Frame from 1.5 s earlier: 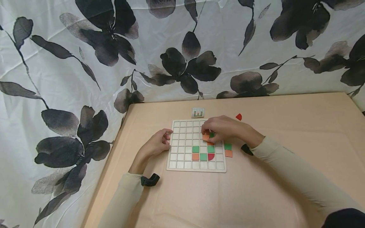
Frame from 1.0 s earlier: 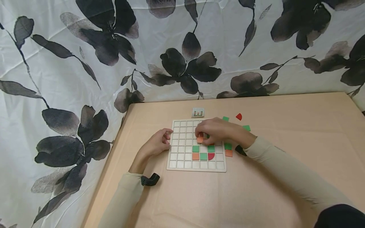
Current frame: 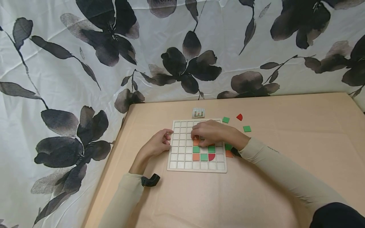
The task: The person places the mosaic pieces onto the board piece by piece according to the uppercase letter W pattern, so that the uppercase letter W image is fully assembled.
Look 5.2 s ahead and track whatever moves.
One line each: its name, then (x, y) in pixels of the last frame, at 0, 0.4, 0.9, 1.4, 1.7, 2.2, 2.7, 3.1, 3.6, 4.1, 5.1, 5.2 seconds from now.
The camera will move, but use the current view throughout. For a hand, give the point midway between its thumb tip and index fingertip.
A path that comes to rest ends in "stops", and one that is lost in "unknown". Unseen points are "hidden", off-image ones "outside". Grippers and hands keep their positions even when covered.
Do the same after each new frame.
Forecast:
right hand: (196, 143) (198, 142) (205, 139) (215, 136) (219, 137) (227, 142) (230, 148) (232, 150) (233, 156) (233, 159) (233, 155) (233, 155)

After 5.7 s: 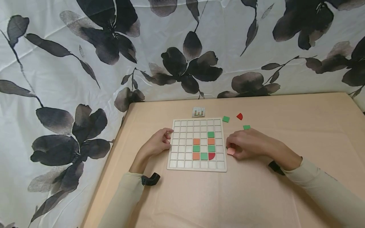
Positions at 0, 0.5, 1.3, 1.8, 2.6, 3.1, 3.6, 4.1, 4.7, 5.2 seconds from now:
orange square tile: (231, 151) (227, 145) (210, 137) (202, 136) (191, 138) (186, 139) stops
right hand: (232, 152) (227, 145) (210, 138) (202, 137) (191, 139) (186, 139) (183, 140) (186, 138) (201, 136) (216, 133)

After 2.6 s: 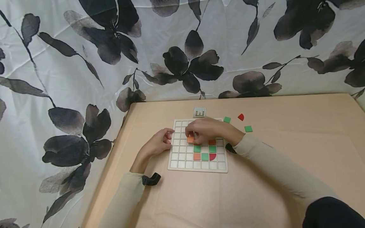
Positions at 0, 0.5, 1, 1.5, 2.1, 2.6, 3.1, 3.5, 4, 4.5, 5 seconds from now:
orange square tile: (190, 139) (186, 140) stops
right hand: (190, 141) (185, 141) (182, 141) (186, 139) (200, 138) (216, 135) (227, 136) (233, 142) (234, 146) stops

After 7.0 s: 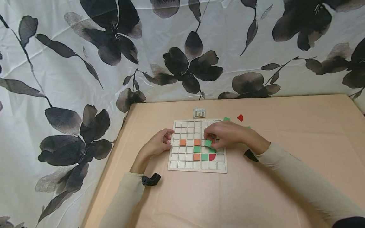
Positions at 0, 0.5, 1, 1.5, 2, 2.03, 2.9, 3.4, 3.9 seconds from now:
green square tile: (208, 143) (200, 146) (191, 150) (190, 153) stops
right hand: (209, 143) (200, 147) (192, 152) (190, 154) (190, 156) (190, 156) (196, 151) (208, 143) (220, 136)

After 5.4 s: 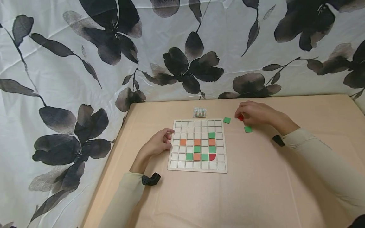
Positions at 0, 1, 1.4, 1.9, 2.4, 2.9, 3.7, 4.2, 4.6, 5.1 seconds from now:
red quarter-circle tile: (241, 118) (236, 122) (234, 122) stops
right hand: (241, 119) (238, 123) (236, 124) (236, 122) (235, 124) stops

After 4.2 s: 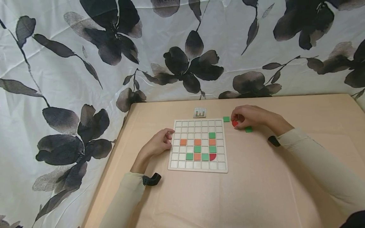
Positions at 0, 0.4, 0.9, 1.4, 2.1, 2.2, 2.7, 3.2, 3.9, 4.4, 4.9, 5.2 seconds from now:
red quarter-circle tile: (234, 124) (235, 122) (233, 123) (226, 126) (214, 131) (212, 132) (204, 136) (197, 143) (187, 152) (184, 155) stops
right hand: (234, 125) (235, 124) (233, 125) (225, 128) (212, 133) (211, 134) (203, 139) (195, 146) (186, 154) (183, 157) stops

